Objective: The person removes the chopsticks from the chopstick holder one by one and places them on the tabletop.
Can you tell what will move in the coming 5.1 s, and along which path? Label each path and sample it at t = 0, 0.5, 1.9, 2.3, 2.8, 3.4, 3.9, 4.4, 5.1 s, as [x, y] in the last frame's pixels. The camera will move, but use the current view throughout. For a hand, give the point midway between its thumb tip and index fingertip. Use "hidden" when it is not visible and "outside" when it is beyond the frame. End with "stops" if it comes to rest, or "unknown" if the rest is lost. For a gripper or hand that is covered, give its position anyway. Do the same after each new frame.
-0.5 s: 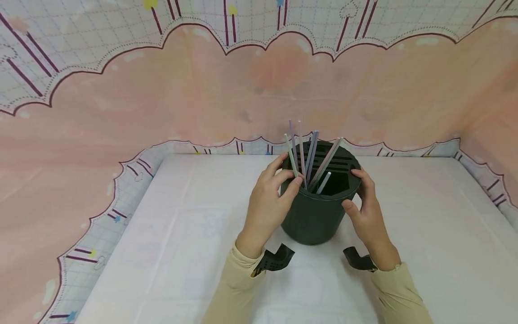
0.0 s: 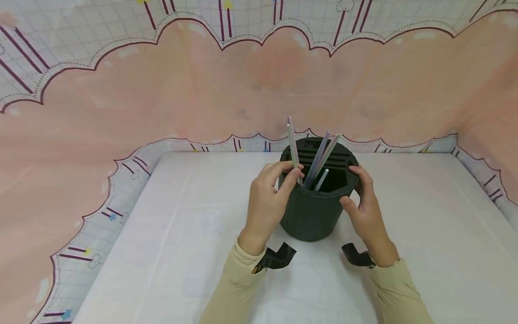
light green chopstick: [296, 167] [289, 165] [245, 156] [248, 165] [264, 190] [264, 208] [263, 215] stops
left hand: [295, 170] [290, 163] [246, 151] [247, 156] [261, 177] [258, 193] [258, 206] [259, 200] [264, 185]

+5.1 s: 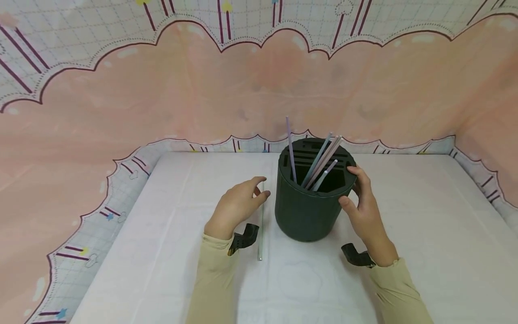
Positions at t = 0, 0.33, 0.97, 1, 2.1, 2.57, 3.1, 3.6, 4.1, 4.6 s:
purple chopstick: [292, 160] [292, 160] [292, 160] [292, 160] [288, 158] [272, 154] [232, 159] [226, 155] [241, 154] [250, 176]
left hand: [263, 186] [268, 174] [286, 173] [287, 174] [288, 165] [273, 160] [235, 159] [226, 155] [234, 150] [240, 154]

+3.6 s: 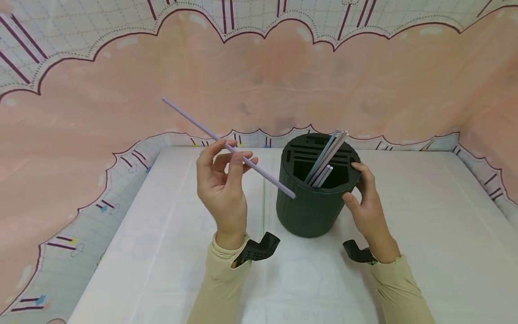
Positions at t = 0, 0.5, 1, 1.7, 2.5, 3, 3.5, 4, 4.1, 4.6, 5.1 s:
purple chopstick: [229, 148] [244, 147] [253, 170] [256, 184] [256, 203] [255, 209] stops
left hand: [229, 148] [237, 143] [243, 147] [251, 173] [251, 187] [251, 194] [252, 191] [260, 177] [261, 172] [267, 161] [306, 178]

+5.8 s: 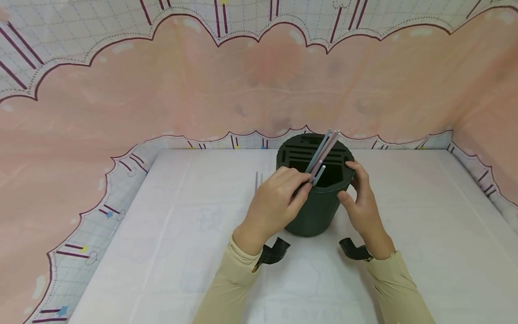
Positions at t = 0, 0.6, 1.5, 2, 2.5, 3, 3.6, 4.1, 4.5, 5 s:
purple chopstick: [312, 178] [308, 170] [301, 176] [252, 164] [219, 166] [249, 167] [255, 193] [244, 198] [243, 204] [242, 208]
left hand: [305, 183] [305, 179] [299, 179] [254, 163] [218, 157] [242, 154] [252, 172] [244, 183] [242, 187] [241, 190]

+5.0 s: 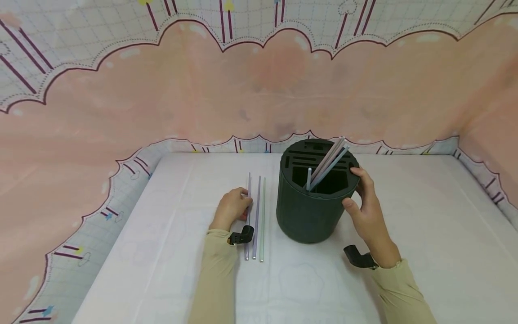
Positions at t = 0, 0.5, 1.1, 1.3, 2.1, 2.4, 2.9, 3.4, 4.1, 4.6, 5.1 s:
light blue chopstick: [308, 180] [308, 180] [308, 180] [308, 180] [308, 180] [308, 180] [308, 180] [309, 182] [305, 175] [309, 180] [273, 170]
left hand: [245, 195] [248, 198] [248, 183] [250, 177] [270, 170] [278, 173] [298, 183] [307, 190] [303, 178] [309, 186] [282, 172]

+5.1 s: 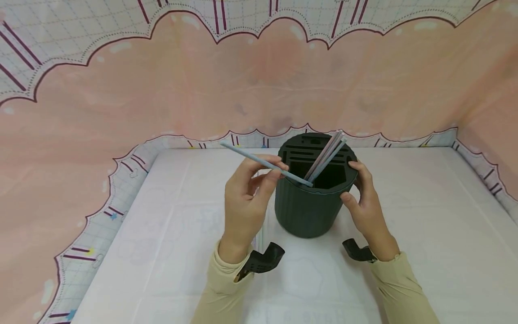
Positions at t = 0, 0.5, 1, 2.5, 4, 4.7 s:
light blue chopstick: [267, 165] [219, 158] [227, 151] [244, 188] [245, 210] [244, 211]
left hand: [274, 167] [227, 155] [230, 148] [241, 173] [241, 194] [247, 180]

